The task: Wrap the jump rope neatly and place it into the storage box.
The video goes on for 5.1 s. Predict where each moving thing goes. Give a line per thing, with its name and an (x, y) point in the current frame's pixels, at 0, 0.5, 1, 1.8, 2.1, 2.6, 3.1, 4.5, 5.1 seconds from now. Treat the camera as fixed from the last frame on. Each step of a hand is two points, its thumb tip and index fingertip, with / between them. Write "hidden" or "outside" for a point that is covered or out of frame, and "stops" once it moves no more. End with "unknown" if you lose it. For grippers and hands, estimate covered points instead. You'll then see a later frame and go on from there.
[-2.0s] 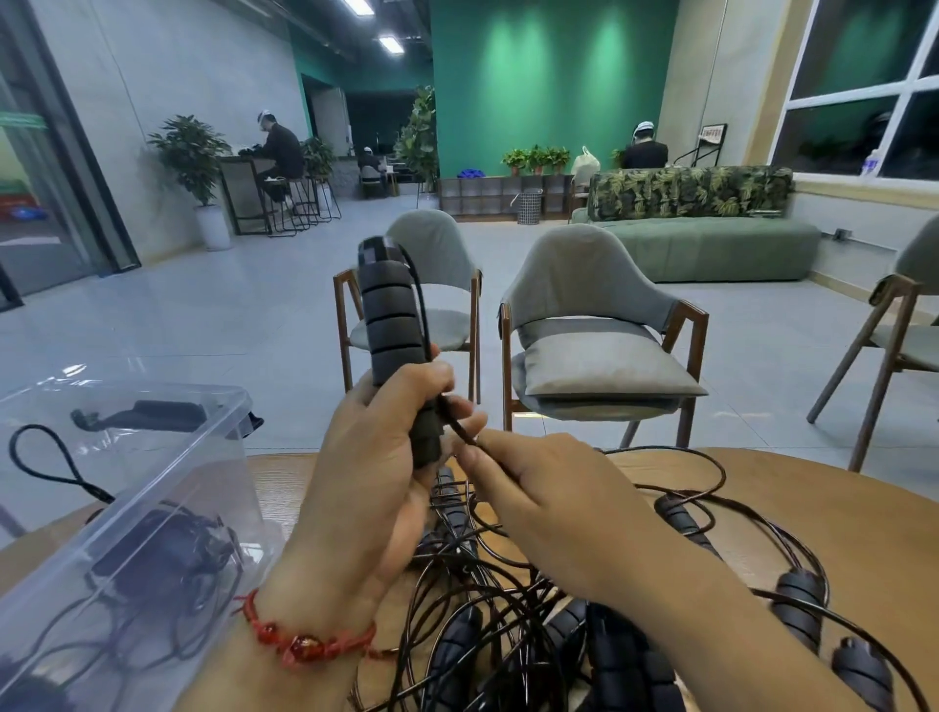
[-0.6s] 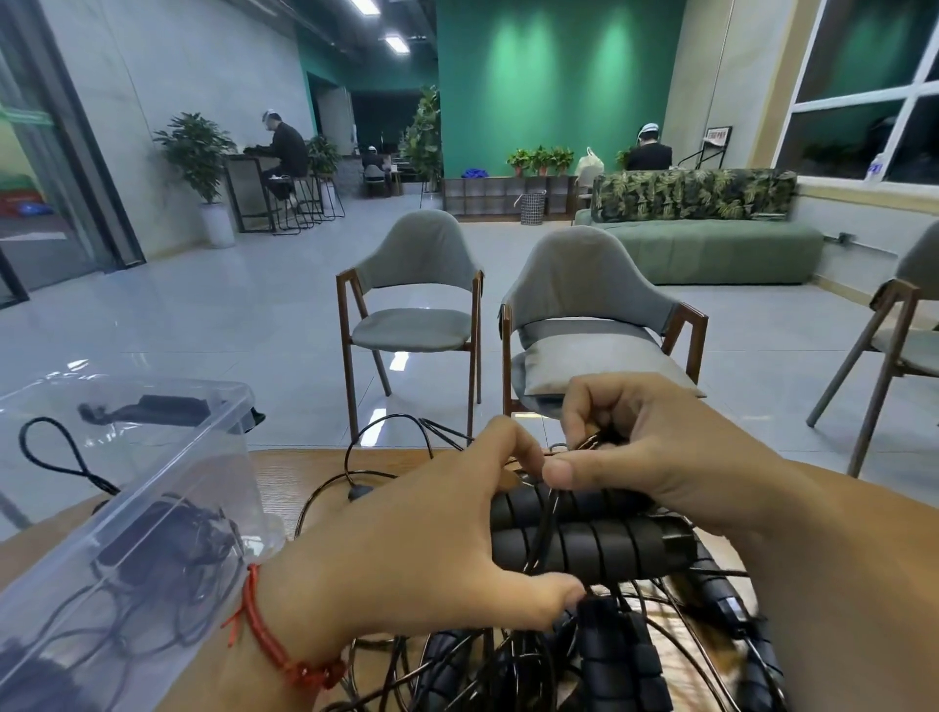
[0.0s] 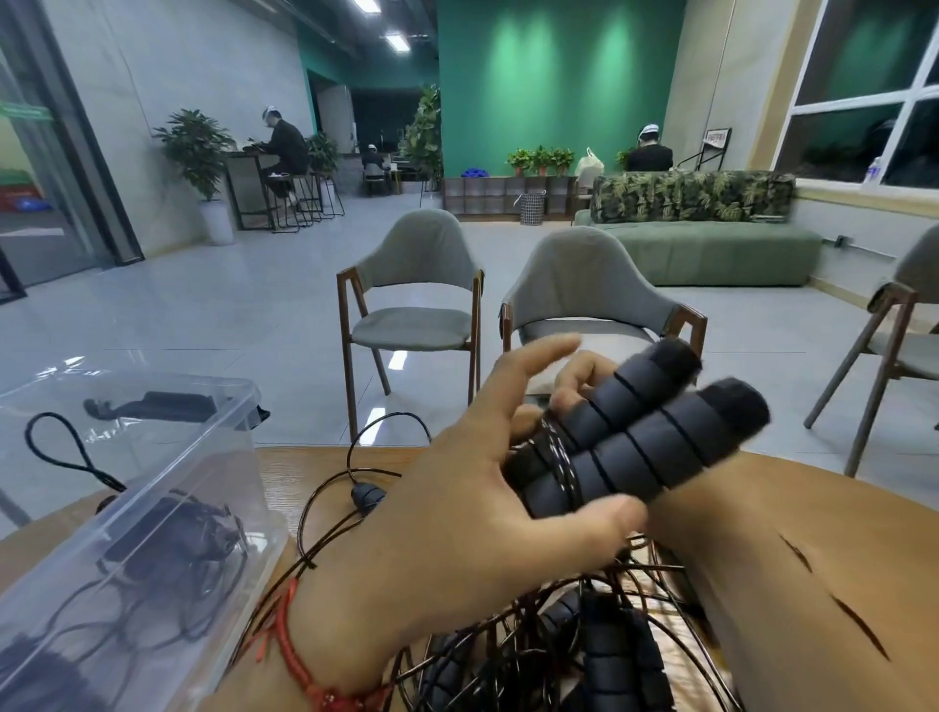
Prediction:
black jump rope with foam handles: (537, 454) (512, 400) (508, 371) (487, 363) (475, 355) (519, 382) (543, 365) (545, 369) (523, 374)

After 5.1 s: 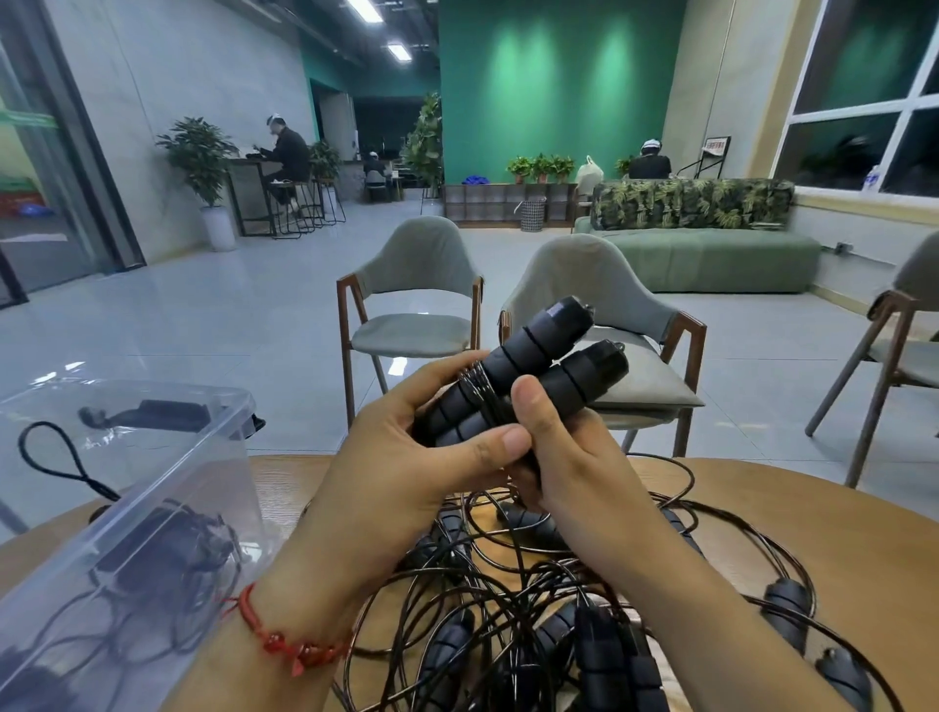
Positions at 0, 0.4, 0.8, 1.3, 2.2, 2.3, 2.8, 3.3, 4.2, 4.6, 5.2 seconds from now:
black jump rope with foam handles: (516, 385) (476, 374) (478, 380) (480, 370) (492, 378) (490, 375) (478, 353) (488, 369) (478, 364) (514, 392) (475, 377)
left hand: (518, 446)/(499, 361) (482, 404)/(451, 342) (487, 419)/(454, 336) (478, 424)/(445, 354) (483, 404)/(493, 412) (481, 401)/(495, 403) (480, 400)/(449, 329) (458, 426)/(486, 369) (495, 411)/(463, 354) (466, 440)/(492, 359) (486, 407)/(471, 346)
right hand: (522, 386)/(479, 411) (501, 391)/(487, 449) (491, 427)/(480, 456) (502, 395)/(482, 439) (497, 393)/(491, 354) (502, 389)/(494, 353) (502, 398)/(482, 403) (517, 366)/(500, 433) (527, 377)/(503, 424) (544, 353)/(501, 403) (518, 380)/(496, 429)

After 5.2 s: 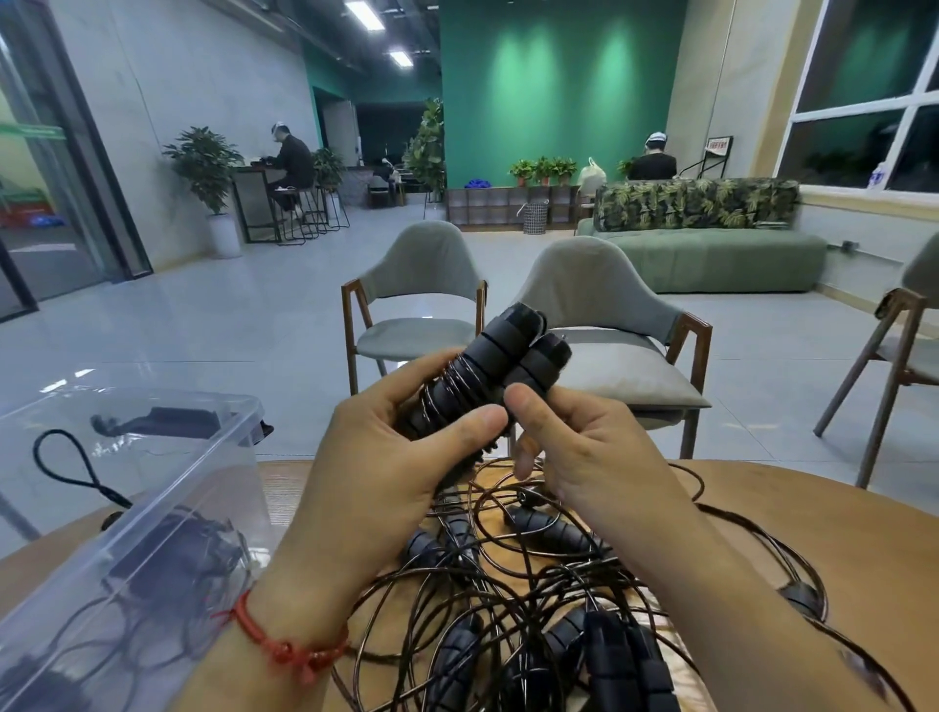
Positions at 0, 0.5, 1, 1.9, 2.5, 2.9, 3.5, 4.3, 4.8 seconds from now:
black jump rope with foam handles: (481, 382) (506, 379) (508, 401) (510, 386) (500, 377) (508, 377) (490, 373) (484, 383) (500, 389)
left hand: (493, 412)/(478, 351) (472, 423)/(477, 349) (475, 405)/(486, 386) (464, 442)/(511, 364) (505, 430)/(485, 350) (460, 427)/(469, 353) (460, 400)/(464, 378) (427, 424)/(442, 369) (446, 390)/(458, 354)
right hand: (525, 385)/(503, 433) (512, 390)/(514, 474) (533, 365)/(502, 425) (538, 361)/(516, 411) (552, 363)/(525, 404) (546, 388)/(504, 414) (550, 365)/(521, 384) (542, 394)/(502, 413) (562, 356)/(534, 389)

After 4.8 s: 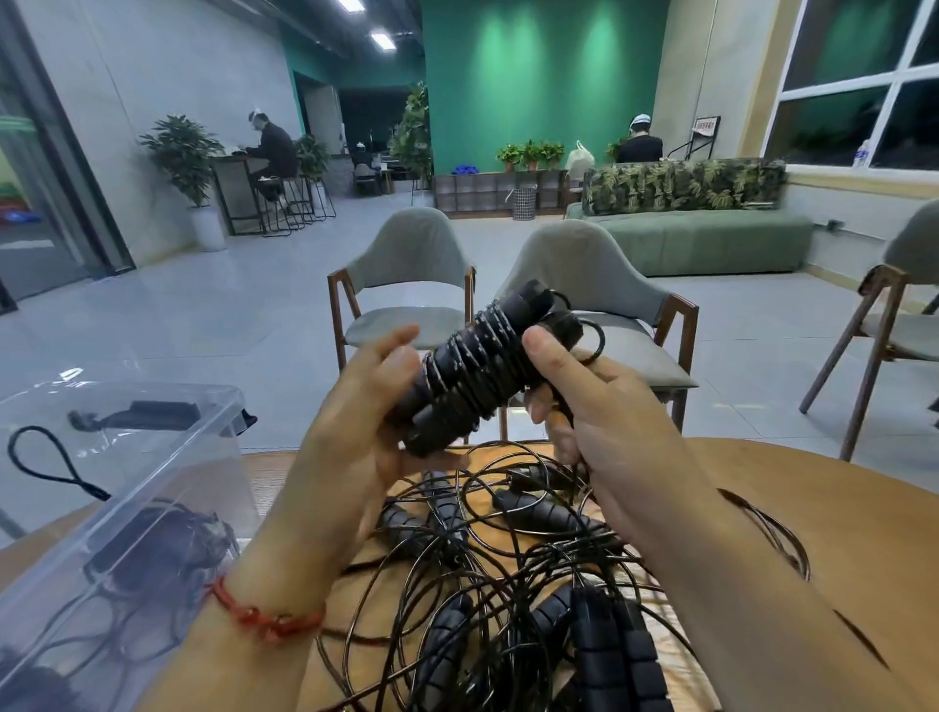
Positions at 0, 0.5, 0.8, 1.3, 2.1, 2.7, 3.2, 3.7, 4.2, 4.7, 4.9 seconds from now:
black jump rope with foam handles: (481, 370) (477, 360) (517, 356) (499, 358) (469, 359) (477, 407) (465, 390) (392, 373) (427, 358) (444, 374) (434, 368)
left hand: (426, 373)/(438, 337) (484, 412)/(461, 329) (490, 422)/(475, 329) (449, 437)/(479, 345) (450, 401)/(433, 333) (472, 409)/(487, 450) (502, 406)/(485, 365) (423, 364)/(388, 344) (434, 387)/(439, 326) (456, 397)/(443, 333) (483, 393)/(404, 332)
right hand: (541, 335)/(516, 370) (538, 337)/(490, 394) (547, 340)/(492, 372) (507, 347)/(486, 390) (488, 385)/(474, 412) (500, 370)/(507, 462) (495, 377)/(472, 428) (470, 410)/(449, 371) (461, 429)/(457, 357) (538, 353)/(516, 315) (490, 389)/(475, 340)

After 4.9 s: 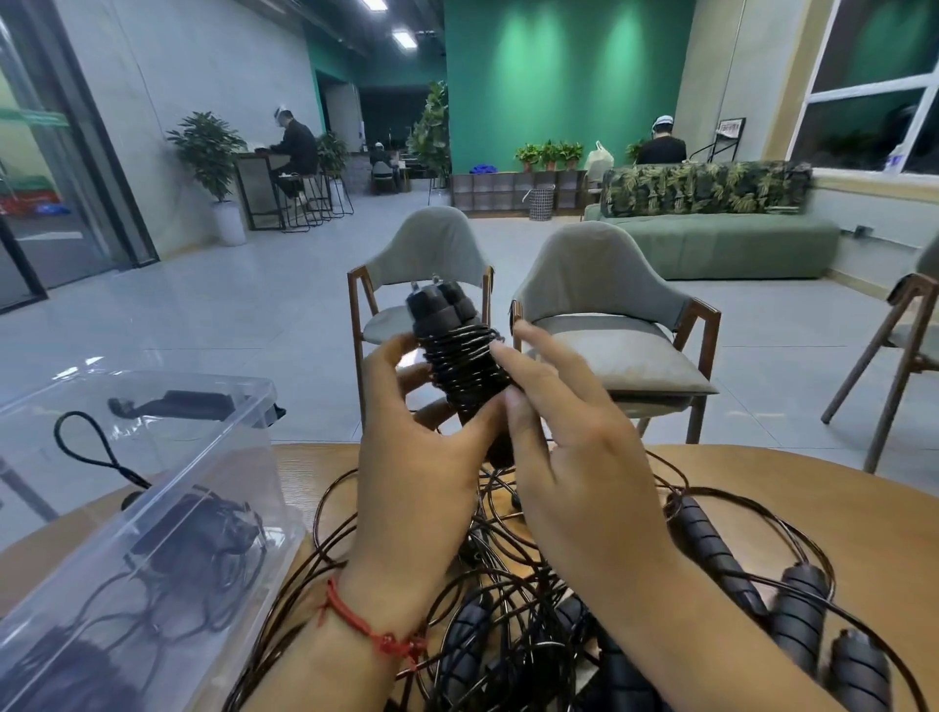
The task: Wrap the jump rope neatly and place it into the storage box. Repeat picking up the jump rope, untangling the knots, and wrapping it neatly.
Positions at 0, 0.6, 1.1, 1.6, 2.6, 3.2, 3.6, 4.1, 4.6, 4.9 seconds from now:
black jump rope with foam handles: (467, 367) (504, 357) (473, 343) (298, 340) (185, 548) (186, 573) (181, 563) (172, 547) (162, 531) (162, 531)
black jump rope with foam handles: (628, 680) (628, 680) (628, 680) (628, 680) (628, 680) (628, 680) (628, 680) (628, 680) (628, 680) (638, 706)
left hand: (515, 393)/(438, 331) (483, 379)/(470, 339) (491, 362)/(477, 345) (241, 378)/(219, 320) outside outside outside outside/(55, 446) (414, 659)/(409, 624) outside
right hand: (522, 389)/(507, 341) (496, 398)/(517, 342) (509, 384)/(480, 347) (248, 338)/(271, 296) (23, 586)/(119, 526) (81, 602)/(108, 564) (94, 552)/(128, 538) (134, 436)/(161, 389) (643, 557)/(598, 545) outside/(669, 688)

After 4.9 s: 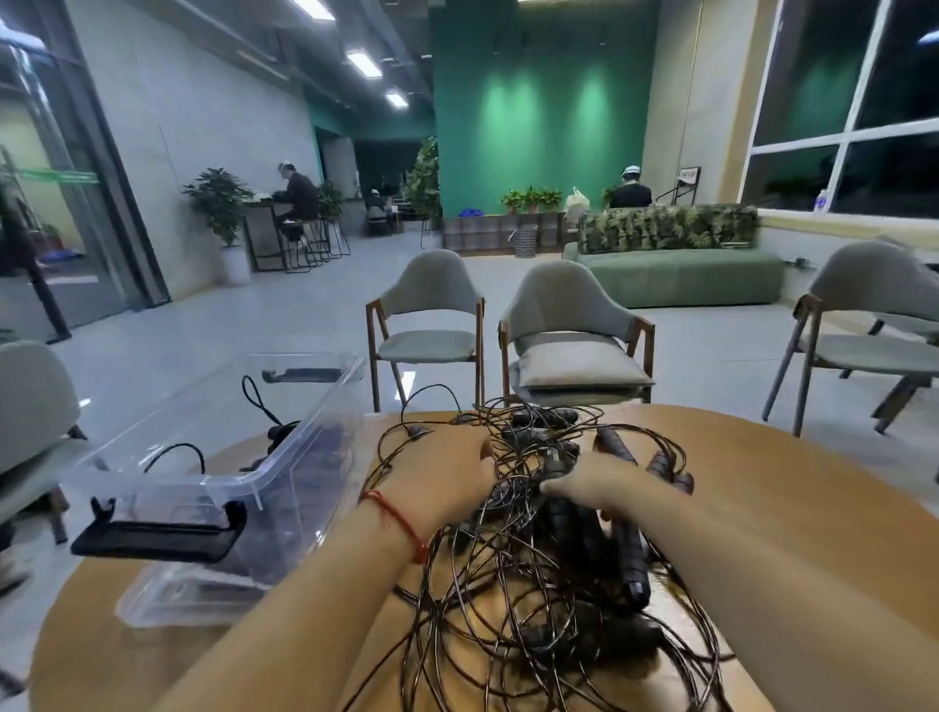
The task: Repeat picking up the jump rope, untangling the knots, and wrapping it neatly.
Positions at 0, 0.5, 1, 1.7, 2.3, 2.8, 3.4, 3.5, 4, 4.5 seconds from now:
black jump rope with foam handles: (575, 529) (568, 452) (556, 399) (495, 287) (516, 279) (529, 307) (608, 313) (611, 314) (563, 327) (548, 355)
left hand: (489, 453)/(491, 459) (490, 415)/(500, 411) (512, 381)/(536, 349) (509, 333)/(504, 330) (524, 328)/(520, 319) (532, 355)/(531, 339) (495, 361)/(481, 385) (482, 348)/(470, 373) (508, 384)/(503, 379) (466, 326)/(474, 317)
right hand: (541, 485)/(579, 487) (542, 462)/(569, 431) (537, 421)/(551, 367) (532, 427)/(537, 372) (505, 322)/(520, 316) (500, 337)/(507, 333) (579, 305)/(568, 311) (584, 307)/(571, 314) (538, 341)/(538, 336) (529, 364)/(548, 386)

